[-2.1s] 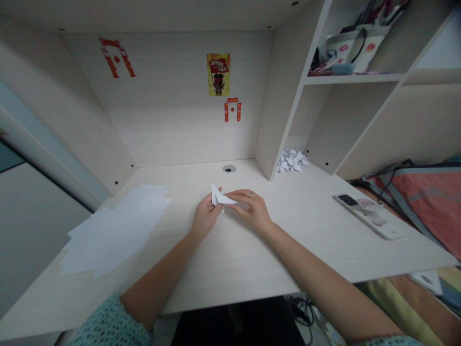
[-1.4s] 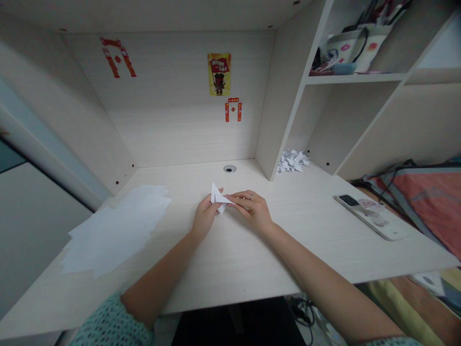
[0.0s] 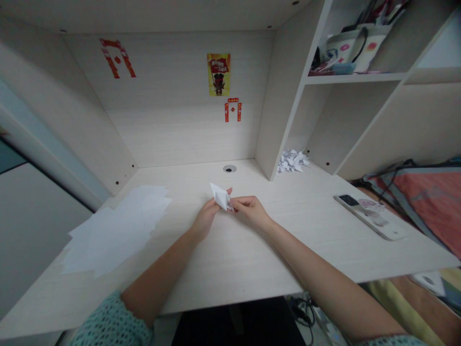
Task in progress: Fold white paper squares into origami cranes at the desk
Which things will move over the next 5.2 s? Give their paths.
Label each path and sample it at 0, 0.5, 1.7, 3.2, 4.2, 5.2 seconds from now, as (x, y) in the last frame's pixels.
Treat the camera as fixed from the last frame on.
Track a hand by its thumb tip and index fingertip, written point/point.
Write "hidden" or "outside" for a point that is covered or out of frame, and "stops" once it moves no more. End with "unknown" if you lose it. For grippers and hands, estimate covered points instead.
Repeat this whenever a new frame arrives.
left hand: (227, 203)/(231, 192) (227, 203)/(219, 184) (223, 204)/(224, 191) (226, 208)/(228, 202) (227, 208)/(229, 197) (227, 203)/(226, 189)
right hand: (229, 203)/(228, 211) (235, 201)/(232, 202) (230, 204)/(230, 196) (233, 202)/(232, 195) (234, 202)/(227, 198) (234, 201)/(230, 193)

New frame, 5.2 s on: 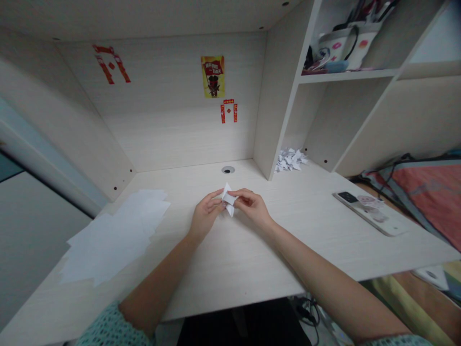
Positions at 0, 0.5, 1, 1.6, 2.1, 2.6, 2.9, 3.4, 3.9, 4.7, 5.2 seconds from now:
partly folded white paper crane: (228, 200) (228, 201) (229, 205) (229, 205) (229, 205) (229, 205) (229, 207) (230, 209) stops
left hand: (226, 205)/(224, 191) (224, 203)/(225, 196) (225, 209)/(227, 203) (226, 209)/(228, 203) (226, 206)/(227, 205) (228, 207)/(223, 198) (229, 207)/(229, 205) (227, 205)/(224, 214) (225, 203)/(224, 210) (206, 192)/(213, 194) (223, 202)/(226, 204)
right hand: (232, 203)/(229, 195) (233, 204)/(229, 197) (235, 207)/(230, 203) (235, 206)/(234, 203) (232, 202)/(232, 202) (231, 202)/(232, 199) (230, 204)/(229, 200) (230, 205)/(226, 203) (228, 209)/(228, 214) (226, 213)/(230, 219) (226, 211)/(234, 219)

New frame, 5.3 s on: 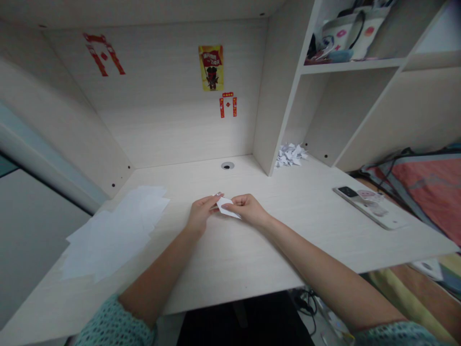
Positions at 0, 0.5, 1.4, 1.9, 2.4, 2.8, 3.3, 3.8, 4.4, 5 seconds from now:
partly folded white paper crane: (226, 207) (225, 207) (228, 213) (227, 215) (227, 215) (233, 197) (229, 198) (226, 197) (223, 192) (227, 193)
left hand: (221, 197)/(224, 197) (217, 194)/(222, 198) (222, 198)/(225, 203) (223, 198)/(226, 202) (223, 199)/(226, 202) (233, 207)/(233, 202) (223, 199)/(225, 198) (218, 195)/(219, 191) (213, 195)/(215, 190) (218, 196)/(218, 190)
right hand: (226, 207)/(233, 214) (225, 208)/(231, 215) (227, 205)/(230, 214) (225, 209)/(223, 213) (223, 215)/(235, 220) (231, 195)/(231, 198) (233, 194)/(233, 197) (232, 194)/(232, 195) (228, 205)/(229, 183) (228, 202)/(227, 194)

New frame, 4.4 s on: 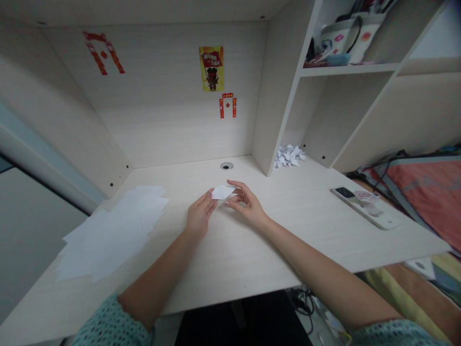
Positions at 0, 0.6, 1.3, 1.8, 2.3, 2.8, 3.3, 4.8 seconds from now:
left hand: (213, 195)/(214, 190) (218, 195)/(218, 190) (224, 201)/(225, 195) (226, 201)/(227, 197) (225, 201)/(225, 197) (223, 200)/(223, 196) (223, 201)/(222, 197) (225, 200)/(221, 189)
right hand: (227, 204)/(229, 183) (228, 202)/(226, 194) (231, 199)/(228, 195) stops

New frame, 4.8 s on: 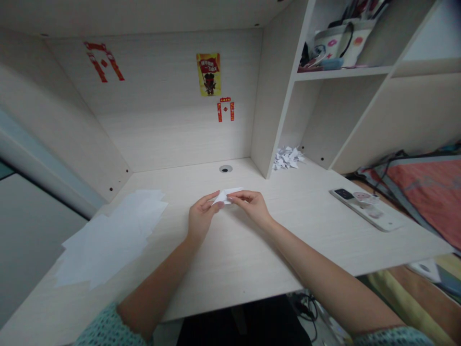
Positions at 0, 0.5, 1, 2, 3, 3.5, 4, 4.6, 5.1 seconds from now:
left hand: (223, 204)/(219, 193) (223, 203)/(218, 193) (222, 203)/(219, 194) (222, 202)/(219, 194) (225, 204)/(219, 193) (224, 203)/(216, 190) (221, 203)/(218, 191) (222, 202)/(218, 192) (227, 205)/(228, 210)
right hand: (231, 199)/(229, 197) (230, 201)/(228, 194) (231, 199)/(230, 198) (230, 200)/(229, 195) (230, 199)/(231, 197) (233, 197)/(234, 195) (234, 196)/(234, 193) (236, 193)/(237, 191) (231, 199)/(230, 197)

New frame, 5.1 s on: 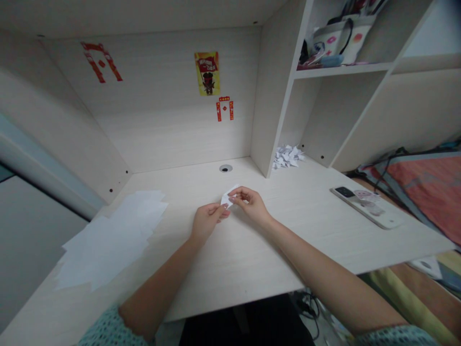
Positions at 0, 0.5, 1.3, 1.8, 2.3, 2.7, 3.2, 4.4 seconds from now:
partly folded white paper crane: (228, 197) (228, 196) (228, 206) (224, 198) (221, 198) stops
left hand: (227, 205)/(229, 209) (228, 205)/(228, 208) (226, 205)/(221, 196) (223, 203)/(220, 194) (224, 205)/(224, 198) (223, 203)/(224, 199) (221, 203)/(221, 202) (222, 202)/(221, 195)
right hand: (231, 198)/(230, 197) (231, 200)/(240, 197) (231, 200)/(231, 197) (228, 203)/(226, 197) (230, 202)/(227, 198) stops

